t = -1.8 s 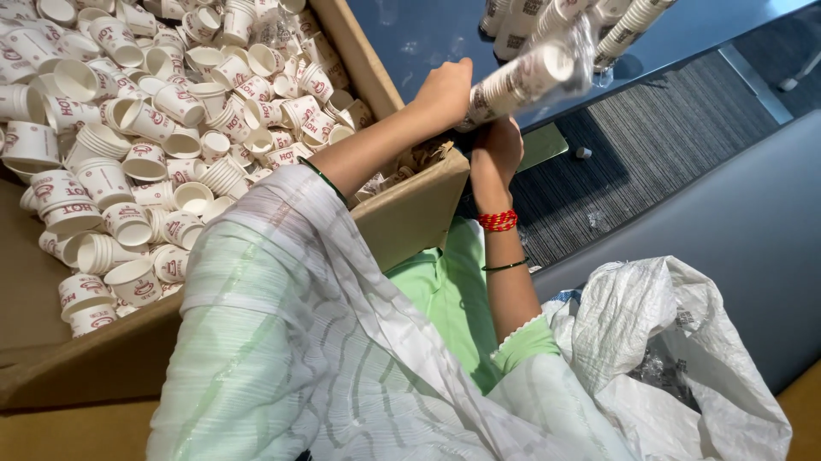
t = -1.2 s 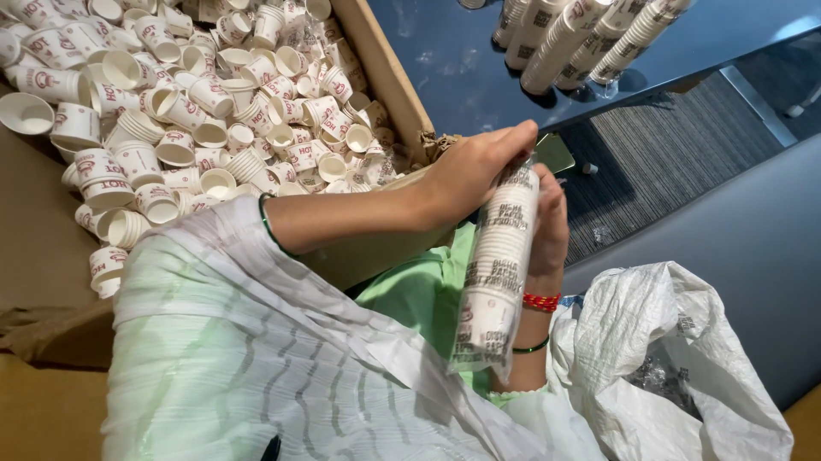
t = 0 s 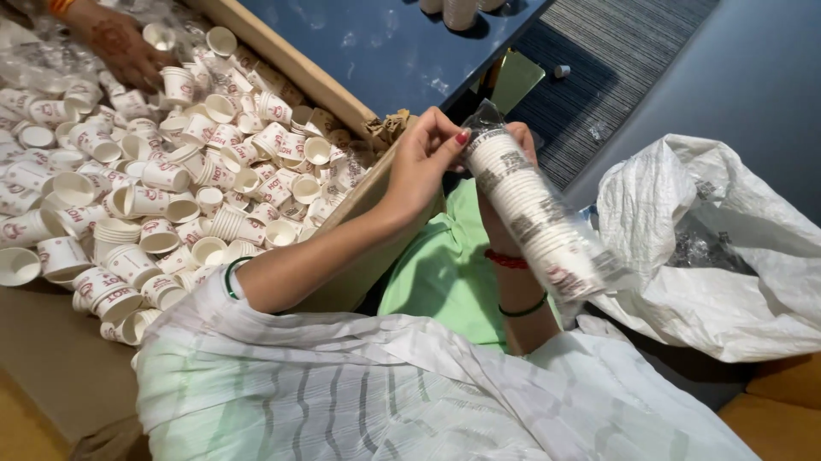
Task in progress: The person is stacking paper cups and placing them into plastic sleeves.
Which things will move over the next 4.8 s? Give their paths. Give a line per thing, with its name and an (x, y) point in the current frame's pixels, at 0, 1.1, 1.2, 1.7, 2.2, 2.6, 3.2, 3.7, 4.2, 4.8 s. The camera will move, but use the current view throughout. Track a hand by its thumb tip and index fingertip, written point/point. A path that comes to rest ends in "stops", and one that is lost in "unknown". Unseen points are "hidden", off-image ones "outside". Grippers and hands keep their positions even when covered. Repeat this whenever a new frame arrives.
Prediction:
paper cup stack in plastic sleeve: (532, 211) (561, 221) (560, 228) (571, 221) (539, 248) (524, 244) (484, 273) (483, 286) (478, 296) (469, 296)
left hand: (465, 132)/(457, 140) (518, 222)/(511, 216) (516, 217)/(506, 210) (507, 195)/(499, 181) (480, 160)/(468, 165) (454, 120)/(459, 126) (507, 188)/(508, 182) (497, 182)/(491, 196) (497, 188)/(496, 209) (495, 191)/(493, 209)
right hand: (520, 134)/(499, 139) (547, 169)/(546, 198) (544, 166)/(541, 192) (525, 147)/(513, 163) (549, 146)/(527, 160) (568, 156)/(542, 167) (568, 184)/(542, 193) (551, 183)/(524, 193) (544, 175)/(520, 190) (512, 165)/(517, 174)

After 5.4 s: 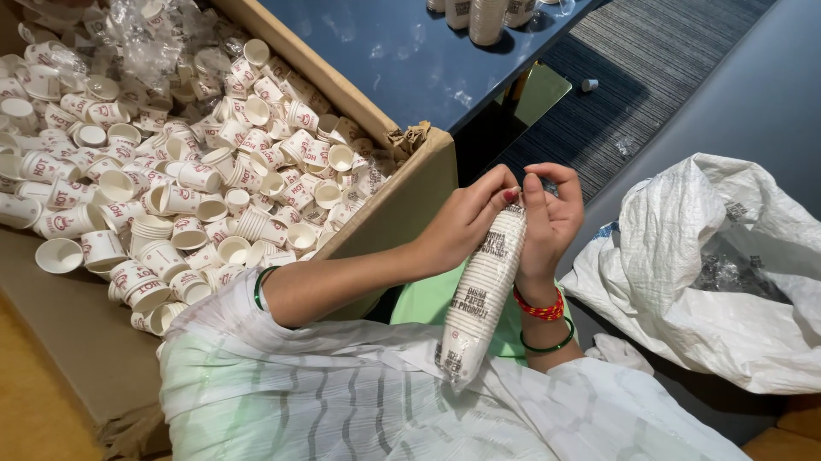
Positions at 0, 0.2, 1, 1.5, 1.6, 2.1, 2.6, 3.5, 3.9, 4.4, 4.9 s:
paper cup stack in plastic sleeve: (481, 292) (490, 300) (481, 262) (537, 264) (535, 270) (534, 208) (493, 163) (528, 84) (487, 33) (489, 34) (492, 27)
left hand: (511, 190)/(508, 197) (520, 203)/(511, 205) (491, 181)/(488, 190) (479, 234)/(536, 200) (486, 240)/(535, 212) (504, 217)/(523, 169) (513, 212)/(512, 178) (464, 278)/(476, 235) (449, 267)/(469, 242) (446, 272)/(459, 247) (327, 88)/(268, 27)
right hand: (533, 178)/(535, 170) (527, 176)/(527, 167) (518, 174)/(516, 169) (521, 177)/(509, 166) (520, 181)/(507, 166) (545, 197)/(527, 160) (547, 180)/(531, 159) (489, 130)/(519, 104) (465, 80)/(490, 55) (475, 71)/(505, 42) (491, 96)/(515, 65)

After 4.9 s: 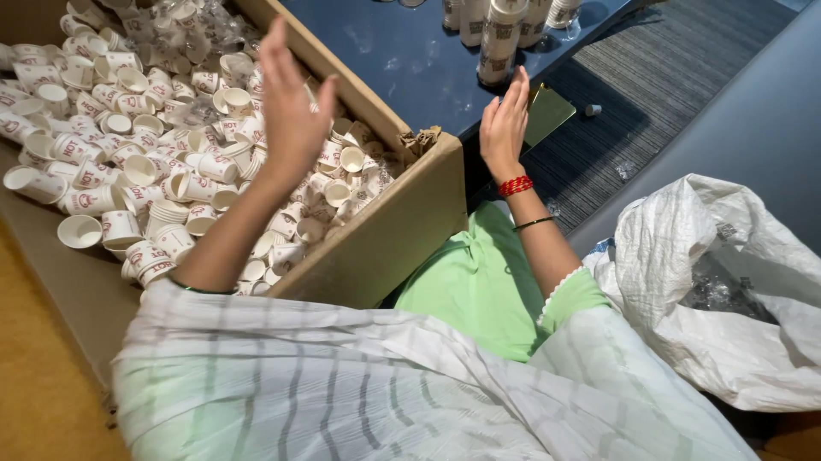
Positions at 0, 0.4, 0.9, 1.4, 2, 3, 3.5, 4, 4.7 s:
bare stack of paper cups: hidden hidden hidden (200, 194) (174, 126) (96, 116) (172, 159) (183, 126) (194, 149)
white printed paper cup: hidden hidden hidden hidden hidden hidden (296, 201) (217, 132) (215, 122)
left hand: (334, 82)/(279, 20) (286, 195)/(248, 161) (262, 191)/(254, 172) (178, 189)/(181, 178) (149, 121)/(171, 116) (62, 92)/(104, 103) (182, 136)/(167, 166) (146, 118)/(185, 134) (218, 145)/(201, 129)
right hand: (495, 97)/(520, 68) (494, 94)/(513, 62) (478, 94)/(499, 67) (244, 197)/(218, 180) (267, 253)/(264, 236) (293, 278)/(254, 251) (284, 205)/(282, 203) (195, 108)/(198, 116) (216, 171)/(210, 161)

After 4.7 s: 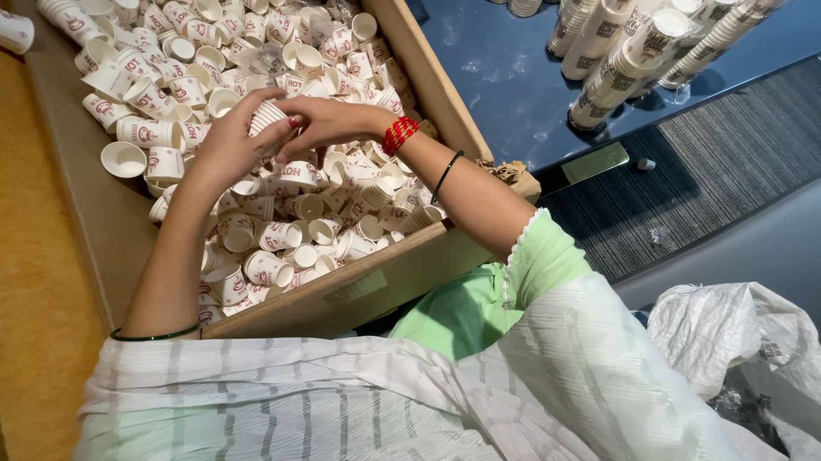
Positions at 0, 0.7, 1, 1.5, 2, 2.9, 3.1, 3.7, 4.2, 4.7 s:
bare stack of paper cups: (267, 122) (279, 114) (292, 123) (322, 132) (280, 163) (297, 118) (265, 110) (260, 142) (257, 107) (264, 149)
short stack of paper cups: hidden hidden (384, 192) (359, 173) (330, 152) (294, 72) hidden hidden hidden hidden
small bunch of paper cups: hidden hidden hidden hidden hidden hidden hidden hidden (310, 237) (332, 95)
left hand: (293, 126)/(278, 99) (311, 123)/(275, 80) (318, 130)/(290, 85) (352, 152)/(322, 102) (300, 181)/(283, 146) (316, 147)/(301, 86) (285, 137)/(247, 67) (270, 173)/(284, 115) (247, 66)/(276, 74) (285, 165)/(266, 125)
right hand: (283, 153)/(279, 139) (290, 74)/(262, 79) (299, 88)/(274, 140) (360, 240)/(341, 214) (313, 149)/(311, 160) (306, 52)/(288, 65) (293, 79)/(282, 69) (330, 206)/(315, 189) (323, 261)/(308, 236) (321, 107)/(318, 76)

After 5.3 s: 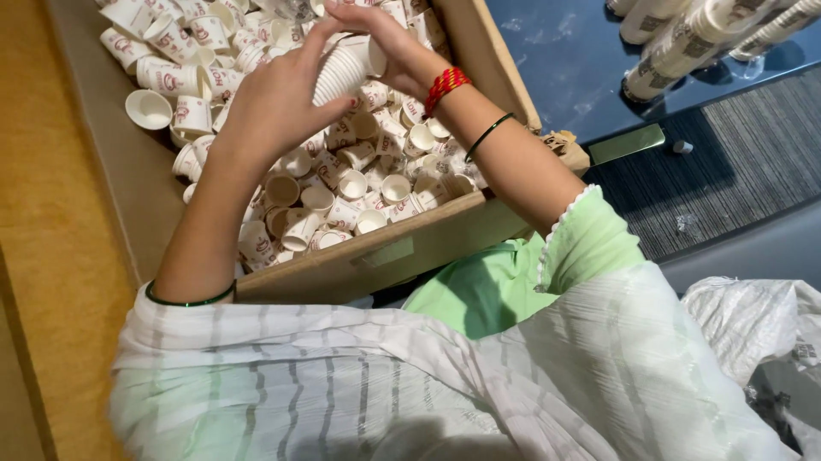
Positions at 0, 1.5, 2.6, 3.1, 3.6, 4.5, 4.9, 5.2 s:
bare stack of paper cups: (336, 74) (293, 27) (299, 45) (290, 45) (294, 58) (267, 115) (264, 109) (267, 118)
small bunch of paper cups: (366, 54) outside outside hidden hidden hidden hidden hidden
left hand: (348, 102)/(333, 27) (315, 60)/outside (314, 72)/outside (303, 68)/outside (301, 88)/(297, 7) (276, 145)/(273, 95) (263, 142)/(241, 123) unknown
right hand: (334, 7)/(328, 23) outside outside outside/(296, 12) (353, 232)/(355, 213) (308, 77)/(319, 98) (287, 80)/(281, 112) (337, 169)/(330, 173)

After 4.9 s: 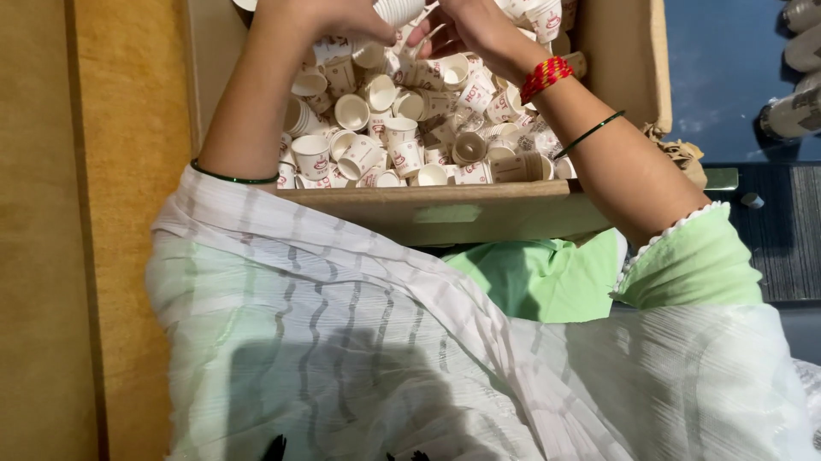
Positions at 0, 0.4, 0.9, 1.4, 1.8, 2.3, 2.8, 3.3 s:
bare stack of paper cups: (398, 10) (399, 21) (401, 35) (440, 13) outside outside outside hidden
right hand: outside/(416, 19) (435, 105)/(426, 107) (451, 102)/(445, 107) outside outside outside outside (730, 24)/outside

